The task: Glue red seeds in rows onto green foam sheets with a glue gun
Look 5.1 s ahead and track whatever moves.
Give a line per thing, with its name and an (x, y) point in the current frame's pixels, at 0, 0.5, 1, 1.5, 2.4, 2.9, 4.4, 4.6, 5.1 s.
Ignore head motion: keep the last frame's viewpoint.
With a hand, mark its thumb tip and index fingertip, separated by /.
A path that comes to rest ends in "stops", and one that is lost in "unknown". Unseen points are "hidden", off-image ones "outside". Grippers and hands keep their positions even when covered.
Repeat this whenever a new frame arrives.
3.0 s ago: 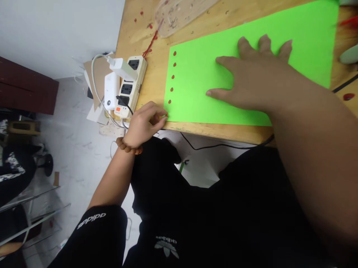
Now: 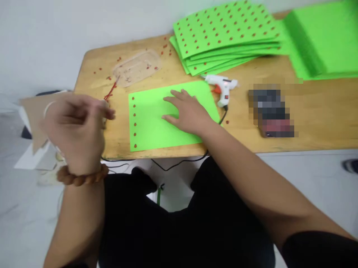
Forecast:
white hot glue gun: (222, 85) (220, 85) (206, 51) (160, 85) (162, 87) (162, 86) (165, 93) stops
right hand: (166, 116)/(166, 99) (219, 95)/(227, 101) (211, 74)/(215, 62) (157, 97)/(168, 87) (161, 100)/(171, 89) (160, 98)/(170, 89) (169, 107)/(173, 94) (169, 107)/(174, 94) (171, 105)/(175, 93)

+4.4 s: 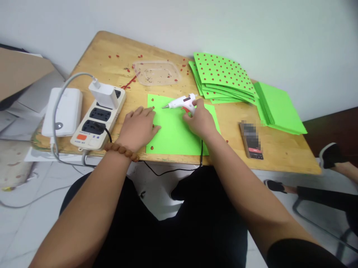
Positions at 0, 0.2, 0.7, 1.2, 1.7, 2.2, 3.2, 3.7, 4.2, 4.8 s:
white hot glue gun: (185, 103) (184, 103) (186, 101) (185, 107) (185, 108) (203, 109) (228, 113) stops
left hand: (157, 126)/(156, 115) (157, 126)/(155, 115) (157, 126)/(155, 115) (157, 126)/(155, 115) (158, 125)/(156, 115) (156, 125)/(155, 110) (152, 95)/(148, 96) unknown
right hand: (184, 116)/(189, 106) (185, 116)/(190, 107) (188, 115)/(192, 106) (187, 121)/(192, 111) (188, 122)/(191, 112) (199, 120)/(210, 115) (193, 129)/(190, 119) (195, 125)/(191, 121) stops

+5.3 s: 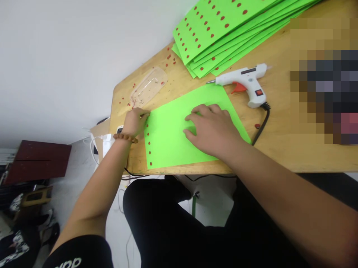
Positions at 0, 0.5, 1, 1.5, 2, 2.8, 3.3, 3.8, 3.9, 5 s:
red seed: hidden hidden hidden hidden hidden hidden hidden (146, 110) (146, 115) (155, 123)

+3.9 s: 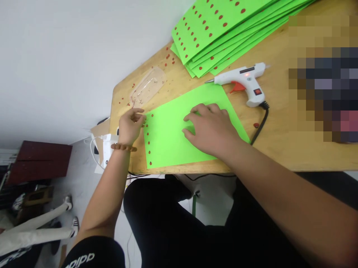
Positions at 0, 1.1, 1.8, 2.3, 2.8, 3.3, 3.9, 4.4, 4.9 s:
red seed: (145, 115) (154, 123) stops
left hand: (145, 116)/(144, 113) (153, 125)/(155, 122) (151, 126)/(153, 124) (152, 127)/(155, 125) (134, 117)/(137, 108) (134, 116)/(134, 109) (153, 85)/(153, 83) unknown

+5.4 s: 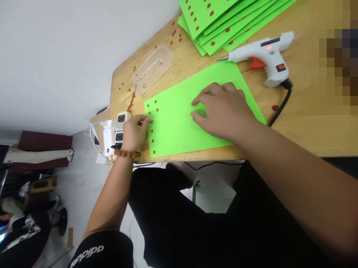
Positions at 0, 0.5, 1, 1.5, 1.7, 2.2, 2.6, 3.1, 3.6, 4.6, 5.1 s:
white hot glue gun: (265, 52) (265, 52) (265, 52) (265, 52) (265, 52) (265, 52) (265, 52) (265, 52) (265, 52) (265, 52) (260, 46)
red seed: (149, 118) (153, 120) (154, 124) (156, 122) (155, 123) (157, 124) (158, 118) (159, 118) (159, 119) (156, 117) (156, 117)
left hand: (149, 120)/(150, 120) (151, 123)/(152, 122) (152, 126)/(154, 123) (153, 126)/(157, 123) (154, 126)/(156, 122) (154, 126)/(156, 125) (156, 120)/(157, 119) (155, 121)/(158, 119) (157, 122)/(159, 123) (136, 118)/(134, 115) (137, 123)/(134, 117)
right hand: (193, 111)/(191, 106) (191, 110)/(191, 107) (191, 110)/(190, 106) (192, 110)/(191, 107) (192, 111)/(191, 107) (192, 113)/(192, 108) (190, 112)/(192, 106) (191, 111)/(192, 107) (189, 113)/(192, 108) (197, 105)/(195, 100) (268, 69)/(285, 46)

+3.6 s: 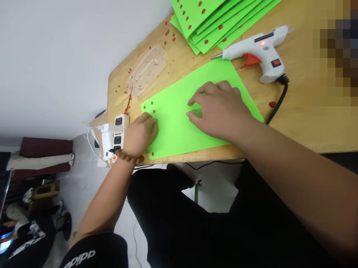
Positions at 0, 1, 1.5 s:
white hot glue gun: (260, 47) (260, 47) (252, 45)
left hand: (155, 124)/(157, 124) (133, 120)/(131, 118) (135, 126)/(132, 120)
right hand: (186, 113)/(189, 108) (194, 106)/(192, 100) (264, 65)/(280, 41)

